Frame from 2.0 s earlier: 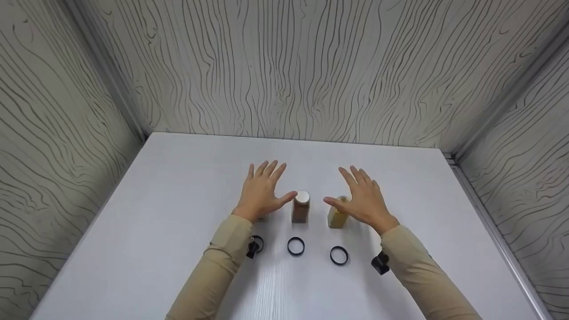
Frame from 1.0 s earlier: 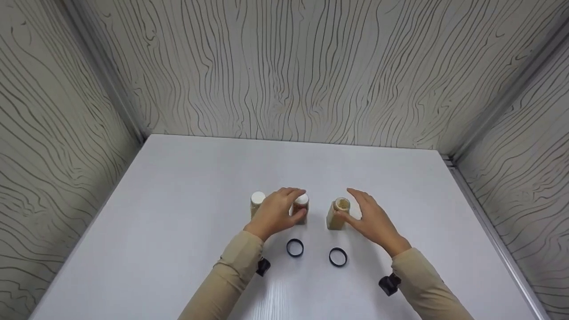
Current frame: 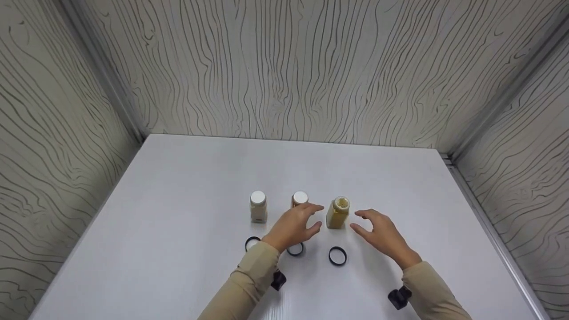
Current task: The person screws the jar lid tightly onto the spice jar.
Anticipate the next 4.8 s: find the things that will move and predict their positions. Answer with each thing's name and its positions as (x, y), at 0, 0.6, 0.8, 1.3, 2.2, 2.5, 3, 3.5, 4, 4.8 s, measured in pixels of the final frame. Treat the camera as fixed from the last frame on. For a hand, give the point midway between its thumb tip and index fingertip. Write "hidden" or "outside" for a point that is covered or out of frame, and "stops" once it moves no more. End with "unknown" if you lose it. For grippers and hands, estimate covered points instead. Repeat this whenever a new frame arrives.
left hand: (329, 223) (335, 226) (336, 225) (338, 220) (341, 218) stops
right hand: (361, 227) (356, 238) (355, 241) (352, 249) (347, 259) (346, 260) (344, 262) (343, 263) (344, 263) (349, 255)

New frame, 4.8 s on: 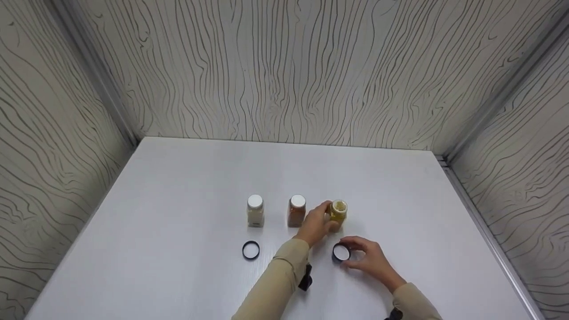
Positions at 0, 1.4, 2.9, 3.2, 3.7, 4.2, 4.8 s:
black jar lid: (341, 252) (344, 245) (345, 241) (347, 239) (348, 237) (348, 235) (349, 231)
right hand: (347, 258) (347, 251) (351, 248) (352, 246) (354, 245) (355, 242) (356, 238)

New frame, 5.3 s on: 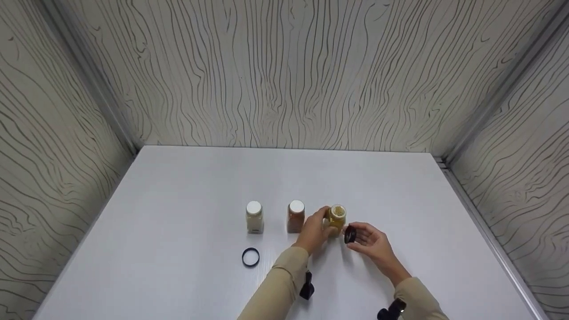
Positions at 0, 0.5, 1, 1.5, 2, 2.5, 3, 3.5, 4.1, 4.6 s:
black jar lid: (349, 235) (350, 233) (351, 231) (352, 229) (352, 227) (352, 226) (353, 225) (354, 224) stops
right hand: (356, 242) (356, 240) (357, 239) (358, 237) (359, 235) (359, 234) (359, 234) (360, 233) stops

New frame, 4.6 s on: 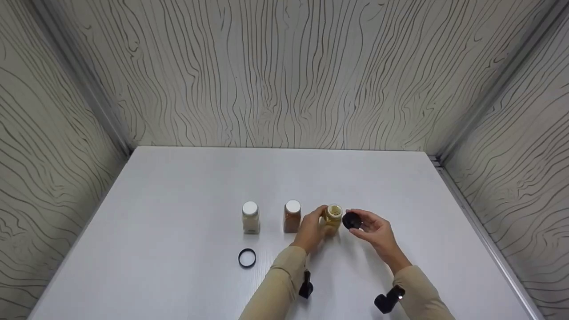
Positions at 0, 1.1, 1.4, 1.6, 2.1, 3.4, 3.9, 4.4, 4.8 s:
black jar lid: (351, 220) (348, 213) (346, 211) (344, 210) (340, 208) (335, 210) stops
right hand: (357, 229) (353, 220) (352, 218) (350, 217) (346, 215) (340, 217) stops

